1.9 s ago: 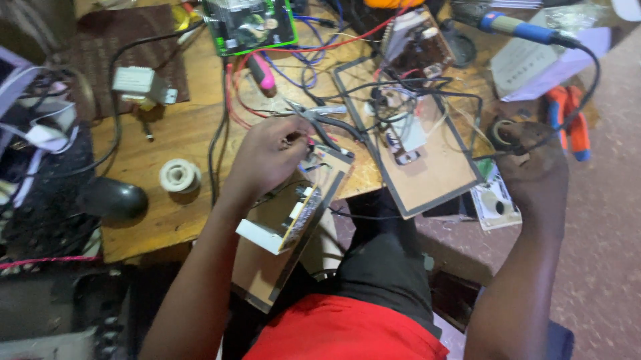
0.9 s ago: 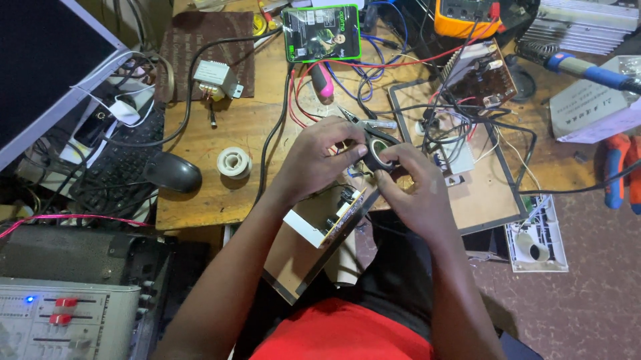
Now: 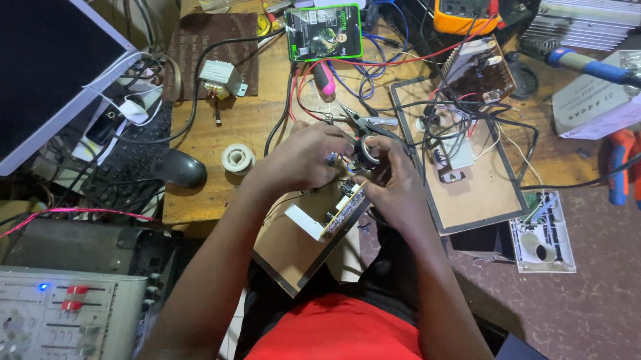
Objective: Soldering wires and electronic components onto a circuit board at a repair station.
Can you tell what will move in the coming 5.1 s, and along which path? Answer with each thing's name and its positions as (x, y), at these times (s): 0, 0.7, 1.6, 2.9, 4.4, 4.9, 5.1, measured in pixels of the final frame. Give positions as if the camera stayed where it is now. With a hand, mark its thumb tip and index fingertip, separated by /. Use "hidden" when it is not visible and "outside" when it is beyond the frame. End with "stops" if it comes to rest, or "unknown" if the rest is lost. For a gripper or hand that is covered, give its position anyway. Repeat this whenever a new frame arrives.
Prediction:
black electrical tape roll: (370, 151) (392, 147) (359, 166) (362, 171) (371, 159) (380, 143) (369, 164)
bunch of thin coloured wires: (340, 160) (362, 152) (358, 147) (363, 159) (364, 158) (357, 153) (351, 145)
left hand: (338, 172)/(350, 160) (365, 152)/(361, 150) (358, 145)/(364, 148) (364, 156)/(369, 153) (364, 155)/(364, 157) (358, 151)/(359, 134) (355, 143)/(357, 142)
right hand: (358, 179)/(371, 140) (384, 163)/(388, 152) (362, 179)/(362, 166) (361, 183)/(361, 172) (353, 165)/(367, 127) (386, 152)/(395, 117) (369, 186)/(385, 154)

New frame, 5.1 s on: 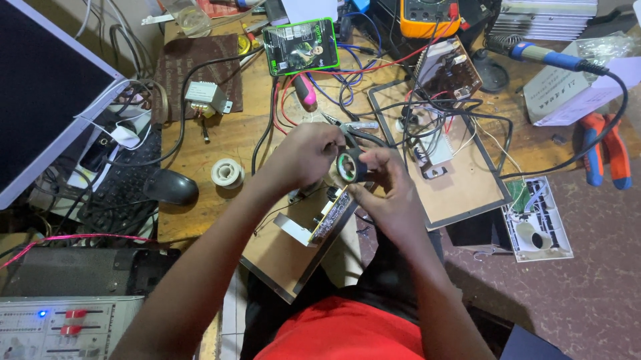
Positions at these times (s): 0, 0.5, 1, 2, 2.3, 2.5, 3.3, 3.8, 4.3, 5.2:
black electrical tape roll: (351, 166) (342, 173) (349, 153) (357, 168) (344, 173) (335, 183) (337, 177) (339, 173) (354, 145) (338, 175)
bunch of thin coloured wires: (334, 150) (350, 156) (338, 155) (341, 154) (343, 158) (346, 164) (339, 150) (341, 160) (336, 160) (344, 162)
left hand: (337, 148)/(339, 147) (343, 158)/(338, 161) (333, 160)/(329, 153) (337, 153)/(343, 154) (342, 166)/(345, 160) (344, 167)/(338, 160) (339, 169)/(334, 165) (339, 168)/(336, 162) (336, 163)/(334, 156) (337, 165)/(330, 162)
right hand: (353, 187)/(365, 156) (363, 163)/(356, 153) (339, 166)/(345, 134) (352, 189)/(374, 169) (351, 195)/(348, 184) (364, 182)/(352, 177) (343, 141)/(333, 139) (343, 169)/(332, 154) (360, 145)/(369, 128) (364, 168)/(356, 166)

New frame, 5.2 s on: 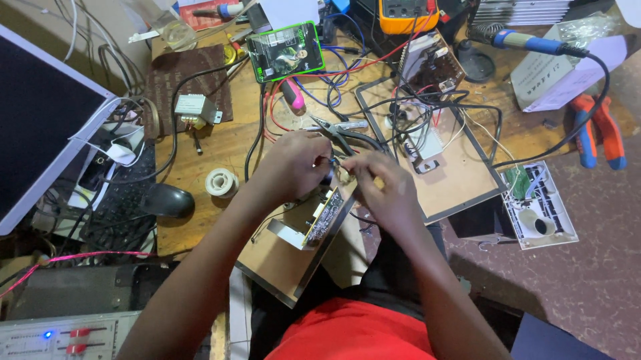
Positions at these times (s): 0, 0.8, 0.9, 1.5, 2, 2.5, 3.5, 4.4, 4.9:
black electrical tape roll: (330, 175) (338, 136) (343, 139) (342, 177) (331, 178) (330, 176) (325, 180) stops
blue and grey soldering iron: (523, 41) (523, 41) (523, 41) (523, 41) (523, 41) (558, 74) (392, 165) (400, 161) (403, 161)
bunch of thin coloured wires: (334, 162) (335, 160) (333, 160) (333, 159) (325, 167) (325, 163) stops
left hand: (328, 166)/(321, 163) (327, 162)/(321, 158) (330, 162)/(320, 156) (332, 160)/(333, 153) (329, 174)/(338, 163) (334, 176)/(327, 161) (319, 179)/(320, 159) stops
right hand: (354, 166)/(345, 165) (348, 143)/(357, 122) (353, 147)/(363, 123) (344, 196)/(343, 166) (500, 97)/(508, 82) (579, 94)/(574, 78) (427, 160)/(417, 159) (433, 156)/(424, 153) (432, 155)/(423, 154)

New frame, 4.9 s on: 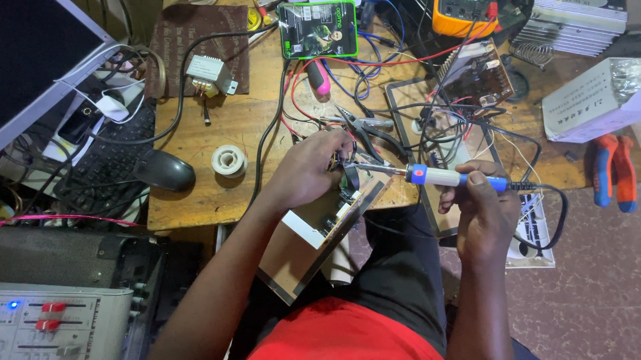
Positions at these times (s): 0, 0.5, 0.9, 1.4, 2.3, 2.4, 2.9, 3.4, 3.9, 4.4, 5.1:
black electrical tape roll: (350, 179) (351, 177) (355, 176) (353, 178) (377, 150) (377, 150) (377, 150) (396, 157) (394, 156) (374, 159) (389, 151)
blue and grey soldering iron: (443, 177) (556, 143) (606, 99) (583, 80) stops
bunch of thin coloured wires: (342, 160) (347, 160) (352, 164) (349, 161) (356, 165) (355, 167) (358, 167) (357, 175) stops
red wire with spliced end: (293, 131) (293, 131) (293, 131) (293, 131) (293, 131) (293, 131) (293, 131) (345, 134) (347, 131) (355, 142) (360, 142)
left hand: (343, 174)/(348, 156) (349, 172)/(356, 154) (338, 175)/(364, 163) (345, 165)/(352, 155) (353, 164)/(347, 159) (351, 163)/(348, 160) (352, 170)/(348, 167) (350, 125)/(339, 132) (345, 126)/(349, 119) (348, 127)/(356, 125) (358, 146)/(364, 137)
right hand: (473, 175)/(460, 171) (590, 164)/(578, 151) (629, 108)/(630, 103) (385, 170)/(381, 152) (354, 178)/(357, 159) (357, 173)/(357, 161) (365, 176)/(363, 164) (394, 168)/(408, 145) (397, 167)/(403, 146) (352, 157)/(355, 144) (379, 169)/(399, 123)

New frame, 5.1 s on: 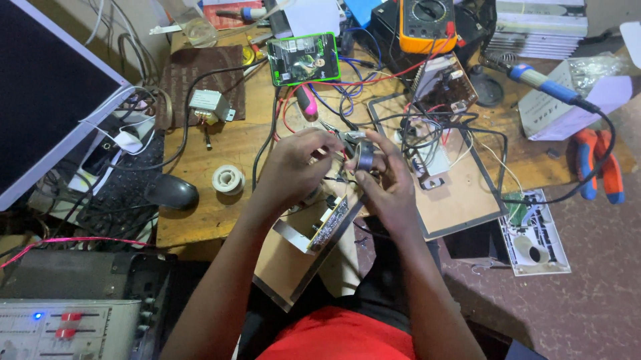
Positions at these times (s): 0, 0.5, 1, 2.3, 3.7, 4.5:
black electrical tape roll: (364, 157) (343, 131) (343, 124) (353, 138) (337, 157) (346, 142)
red wire with spliced end: (339, 152) (357, 152) (363, 134) (369, 153) (342, 148) (341, 150)
left hand: (335, 155)/(340, 147) (348, 150)/(363, 103) (346, 140)/(358, 99) (357, 147)/(357, 119) (340, 164)/(348, 154) (339, 167)/(343, 159)
right hand: (357, 174)/(370, 132) (365, 143)/(370, 134) (368, 128)/(370, 122) (375, 146)/(376, 142) (348, 179)/(335, 155) (345, 158)/(350, 153)

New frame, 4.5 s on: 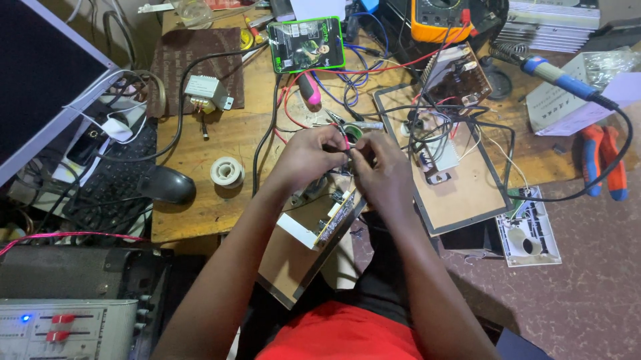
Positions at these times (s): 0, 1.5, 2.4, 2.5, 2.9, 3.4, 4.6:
black electrical tape roll: (352, 135) (343, 155) (366, 161) (364, 162) (367, 151) (361, 154) (345, 133)
left hand: (344, 161)/(348, 152) (330, 143)/(339, 146) (346, 158)/(350, 151) (344, 156)/(348, 151) (344, 159)/(348, 154) (339, 158)/(342, 150) (332, 148)/(341, 140)
right hand: (351, 152)/(356, 147) (359, 160)/(347, 142) (362, 181)/(352, 141) (351, 180)/(353, 141) (355, 161)/(365, 133) (348, 164)/(354, 148) (344, 155)/(348, 152)

